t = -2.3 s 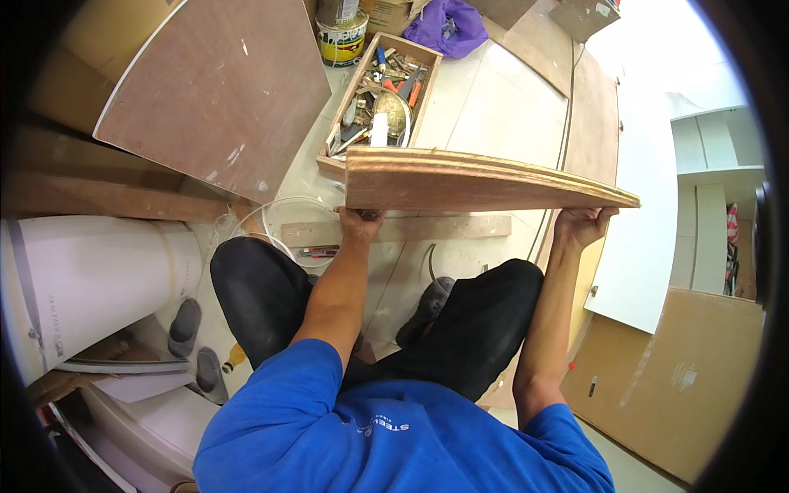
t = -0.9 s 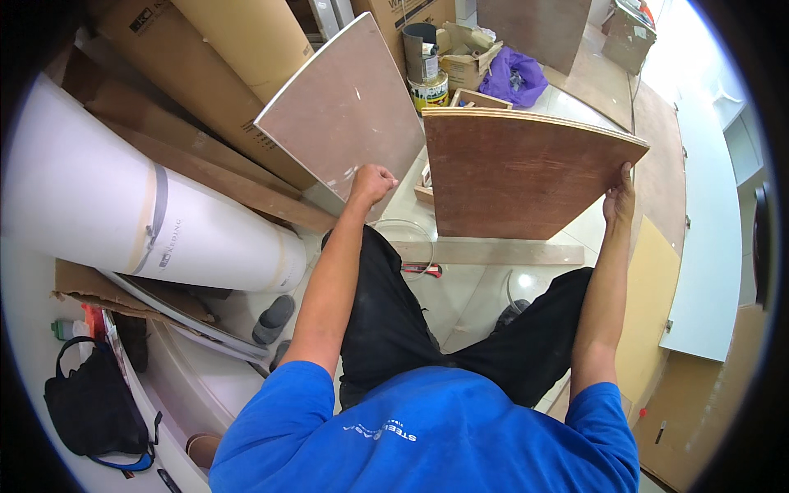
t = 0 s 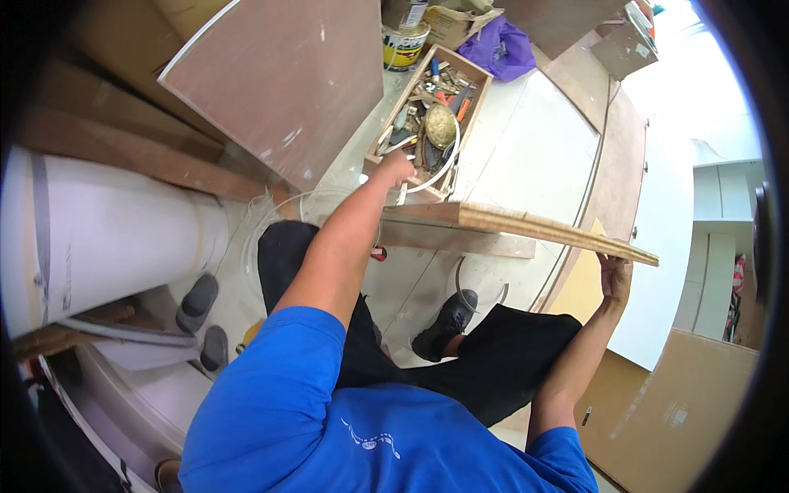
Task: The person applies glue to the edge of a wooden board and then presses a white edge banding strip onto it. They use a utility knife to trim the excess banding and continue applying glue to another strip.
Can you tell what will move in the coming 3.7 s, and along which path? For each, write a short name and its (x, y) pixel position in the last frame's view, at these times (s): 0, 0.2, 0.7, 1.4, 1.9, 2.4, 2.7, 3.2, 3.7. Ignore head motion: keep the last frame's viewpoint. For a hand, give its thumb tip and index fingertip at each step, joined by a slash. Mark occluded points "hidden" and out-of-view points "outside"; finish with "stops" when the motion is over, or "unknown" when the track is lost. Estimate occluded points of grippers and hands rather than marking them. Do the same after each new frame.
brown plywood board: (512, 226) (515, 238) (517, 236) (513, 209) (521, 206) (513, 217) (519, 224) (507, 247) (510, 242)
shorter white edge banding strip: (456, 142) (457, 136) (453, 127) outside outside (223, 156) (168, 238) hidden hidden
left hand: (413, 174)/(404, 173) (428, 189)/(419, 181) (433, 174)/(432, 169) (345, 29)/(351, 13) outside (86, 50)/(134, 10) unknown
right hand: (625, 259)/(617, 241) (619, 258)/(615, 248) (617, 255)/(615, 244) (613, 239)/(621, 217) (623, 227)/(629, 208) (626, 250)/(627, 233) (621, 261)/(624, 244) (598, 290)/(601, 269) (686, 361)/(705, 294)

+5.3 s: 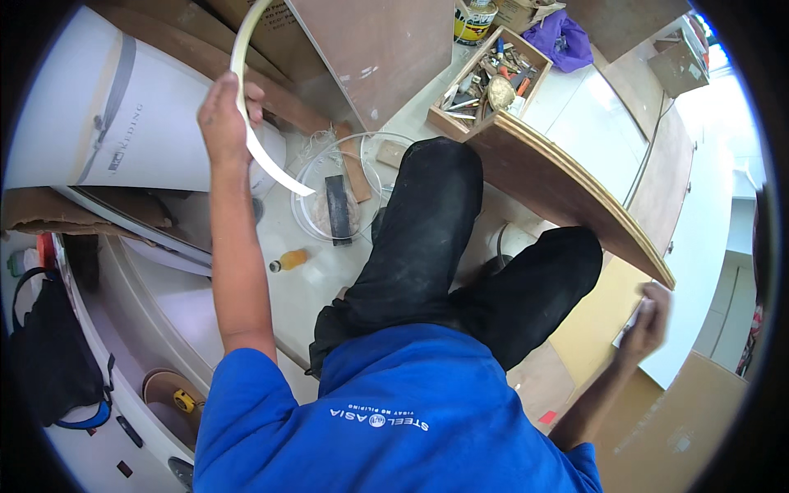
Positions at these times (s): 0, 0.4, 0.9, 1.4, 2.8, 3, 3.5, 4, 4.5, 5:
shorter white edge banding strip: (247, 27) (402, 18) (462, 60) stops
long white edge banding strip: (370, 134) (370, 134) (370, 134) (355, 117) (289, 124) (277, 112) (265, 153) (491, 235) hidden (712, 361)
left hand: (233, 71)/(249, 65) (357, 62)/(362, 62) (432, 75)/(432, 80) (403, 165)/(404, 173) (231, 111)/(235, 85) (219, 87)/(220, 54) (188, 82)/(187, 64) (342, 156)/(343, 157) (440, 229)/(448, 216) (445, 164)/(454, 138)
right hand: (639, 293)/(654, 276) (584, 258)/(597, 238) (602, 309)/(608, 299) (577, 325)/(579, 315) (599, 288)/(597, 282) (611, 260)/(615, 248) (355, 243)/(356, 202) (533, 263)/(522, 258) (615, 296)/(616, 294) (657, 284)/(657, 281)

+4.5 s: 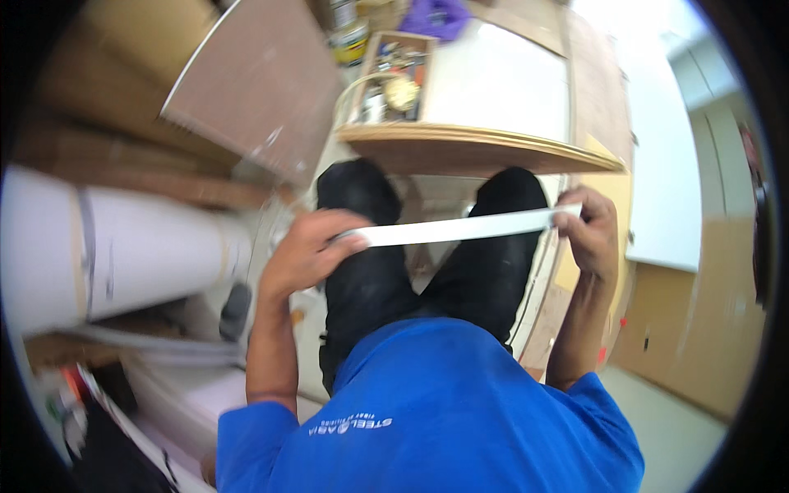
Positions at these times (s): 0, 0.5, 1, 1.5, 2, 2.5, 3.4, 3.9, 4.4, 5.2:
long white edge banding strip: (450, 229) (490, 174) (471, 157) (464, 145) (464, 138) (468, 142) (473, 151) (472, 151) stops
left hand: (359, 244)/(364, 230) (336, 192)/(334, 167) (301, 177)/(303, 154) (328, 149)/(327, 149) (344, 162)/(344, 168) (346, 160)/(347, 168) (334, 140)/(317, 162) (319, 144)/(318, 155) (334, 144)/(334, 154) (338, 144)/(332, 156)
right hand: (555, 218)/(558, 216) (609, 182)/(613, 179) (603, 171)/(610, 174) (621, 173)/(624, 173) (636, 172)/(633, 171) (635, 177)/(636, 175) (614, 181)/(620, 175) (605, 173)/(612, 169) (611, 178)/(619, 172) (614, 177)/(620, 172)

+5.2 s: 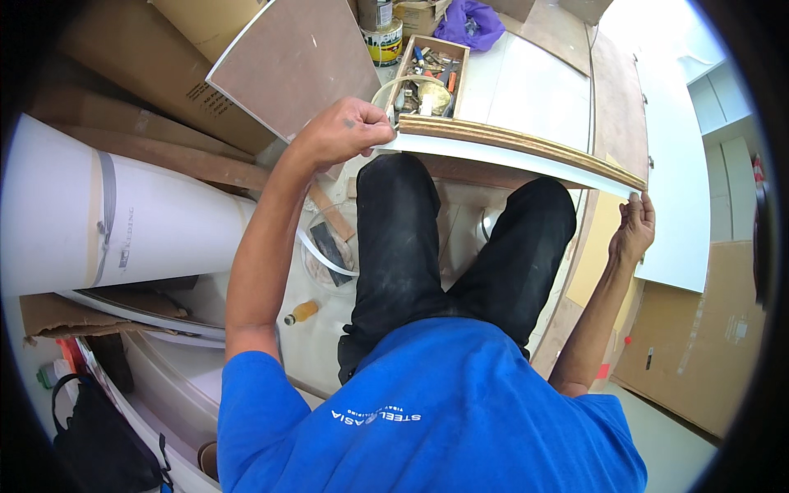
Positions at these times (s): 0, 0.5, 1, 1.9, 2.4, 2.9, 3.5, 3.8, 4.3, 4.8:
brown plywood board: (512, 158) (512, 158) (512, 158) (512, 158) (510, 159) (505, 131) (456, 60) (341, 19) (301, 48) (311, 66)
long white edge banding strip: (505, 157) (449, 221) (422, 248) (389, 202) (444, 244) (427, 250) (430, 248) stops
left hand: (393, 134)/(384, 146) (390, 195)/(388, 202) (412, 241)/(405, 240) (501, 183)/(522, 140) (553, 153)/(553, 146) (536, 108)/(532, 86) outside unknown
right hand: (635, 195)/(641, 190) (615, 216)/(620, 215) (431, 249)/(432, 250) (482, 244)/(485, 256) (475, 259)/(477, 270) (458, 267)/(459, 273) (463, 265)/(465, 273) (462, 265)/(461, 271) (471, 269)/(468, 272) (469, 264)/(469, 270)

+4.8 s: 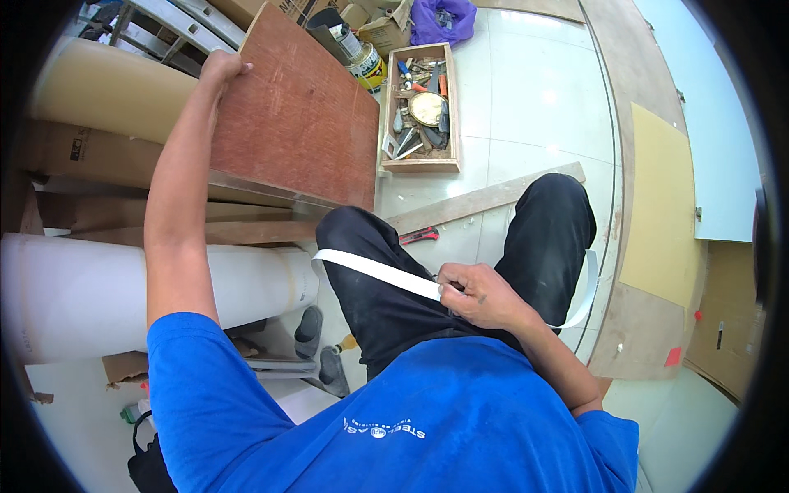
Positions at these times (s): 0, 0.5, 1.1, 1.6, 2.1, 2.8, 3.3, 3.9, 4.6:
brown plywood board: (300, 123) (306, 125) (351, 138) stops
long white edge banding strip: (407, 282) (400, 274) (398, 147) (432, 188) (443, 204) (447, 192) (435, 192) (453, 193) (455, 192)
red and black utility knife: (419, 235) (419, 235) (419, 235) (419, 235) (415, 246) (472, 220) (479, 205) (481, 219) (491, 220)
left hand: (248, 64)/(240, 67) (265, 75)/(255, 78) (331, 100)/(330, 85) (423, 239)/(410, 249) (421, 234)/(427, 244) (469, 222)/(476, 216) (478, 212)/(472, 217) (492, 224)/(487, 222) (493, 218)/(491, 224)
right hand: (445, 293)/(451, 297) (440, 284)/(443, 287) (455, 136)/(472, 139) (508, 182)/(513, 188) (502, 204)/(505, 207) (502, 199)/(509, 203) stops

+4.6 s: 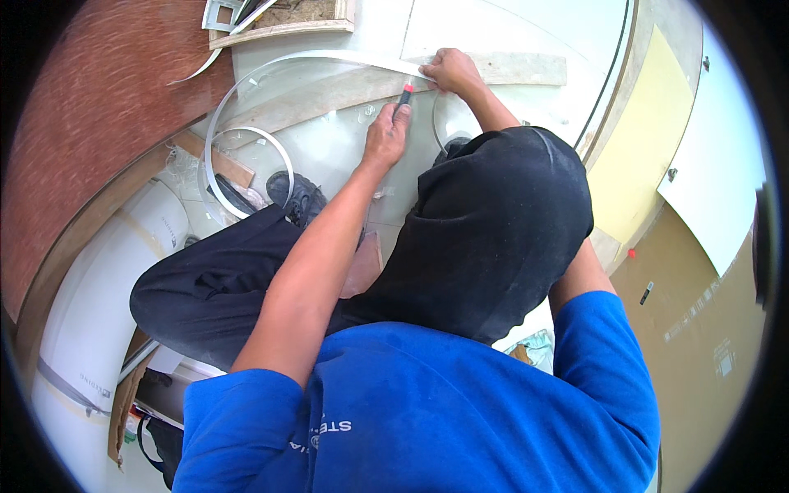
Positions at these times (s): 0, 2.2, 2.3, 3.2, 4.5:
long white edge banding strip: (345, 55) (343, 58) (342, 57) (432, 100) hidden
red and black utility knife: (403, 101) (413, 99) (413, 98) (367, 95) (298, 147)
left hand: (407, 107)/(401, 108) (417, 104)/(408, 117) (417, 104)/(407, 118) (378, 110)/(359, 108) (52, 348)/(55, 335)

